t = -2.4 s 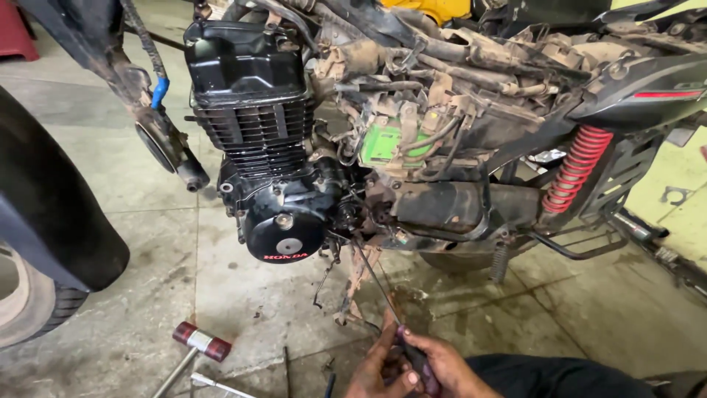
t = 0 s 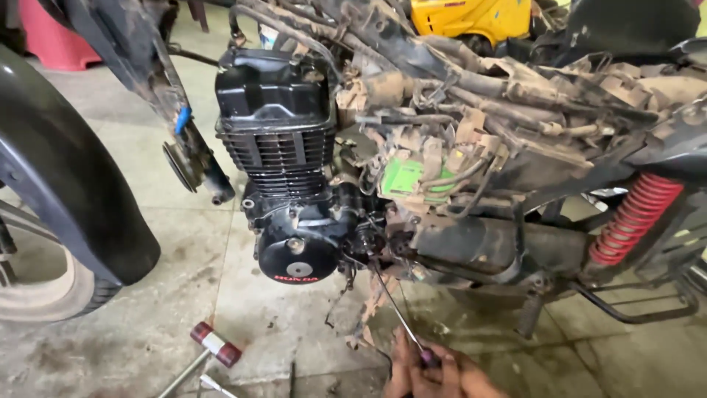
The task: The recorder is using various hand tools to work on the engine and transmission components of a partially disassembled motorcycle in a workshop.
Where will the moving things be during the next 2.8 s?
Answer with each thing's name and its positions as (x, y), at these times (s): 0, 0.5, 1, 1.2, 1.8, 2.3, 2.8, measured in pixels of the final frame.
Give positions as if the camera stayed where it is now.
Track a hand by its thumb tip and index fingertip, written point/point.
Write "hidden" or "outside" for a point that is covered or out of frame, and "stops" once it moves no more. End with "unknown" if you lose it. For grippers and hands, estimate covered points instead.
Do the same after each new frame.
long screwdriver with black and purple handle: (411, 333) (389, 321) (416, 323) (424, 327) (414, 334) (415, 343) (412, 346)
right hand: (438, 367)/(422, 351) (406, 360)/(398, 345) (430, 355)/(419, 335) (441, 357)/(433, 340) (423, 352)/(413, 343) (424, 372)/(418, 356) (423, 372)/(414, 360)

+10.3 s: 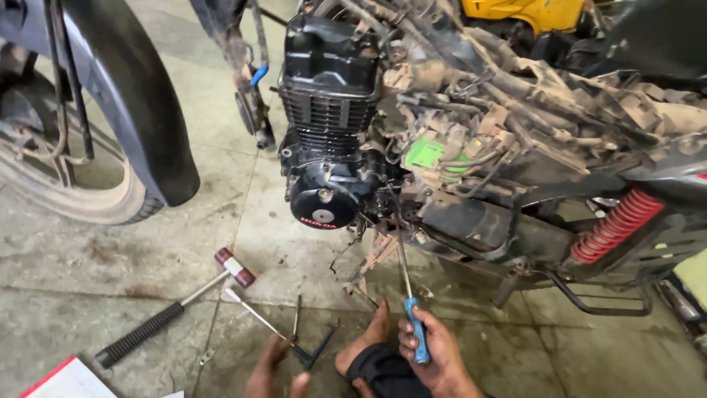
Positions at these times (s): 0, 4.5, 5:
screwdriver with blue handle: (409, 294) (353, 274) (361, 285)
left hand: (301, 375)/(272, 341) (346, 295)/(349, 265) (362, 304)/(357, 282)

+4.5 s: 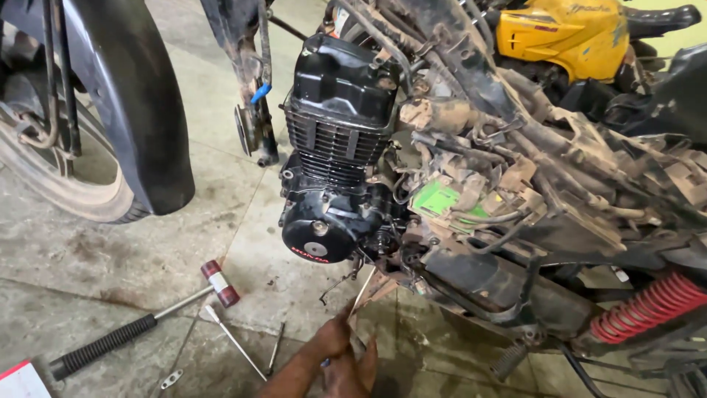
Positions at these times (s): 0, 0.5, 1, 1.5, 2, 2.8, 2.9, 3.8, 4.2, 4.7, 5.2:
screwdriver with blue handle: (353, 310) (360, 323) (342, 320) (336, 322) (358, 321) (352, 323) (363, 328) (357, 320) (364, 317) (340, 323) hidden
left hand: (343, 332)/(350, 299) (358, 346)/(356, 320) (340, 349)/(326, 320) (321, 365)/(313, 336) (290, 299)/(275, 269) (369, 239)/(357, 203) (370, 238)/(358, 202) (372, 237)/(360, 202) (372, 234)/(358, 199) (371, 235)/(359, 201) (369, 239)/(355, 204)

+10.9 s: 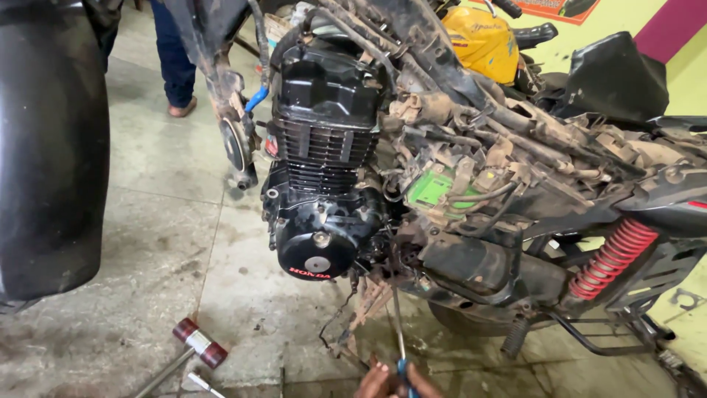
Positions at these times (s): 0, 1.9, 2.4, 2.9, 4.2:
screwdriver with blue handle: (401, 348) (407, 235) (408, 251) (408, 263) (427, 256)
right hand: (413, 369)/(400, 370) (442, 201)/(429, 187) (439, 240)/(426, 233) (425, 258)/(407, 250) (532, 298)/(538, 239)

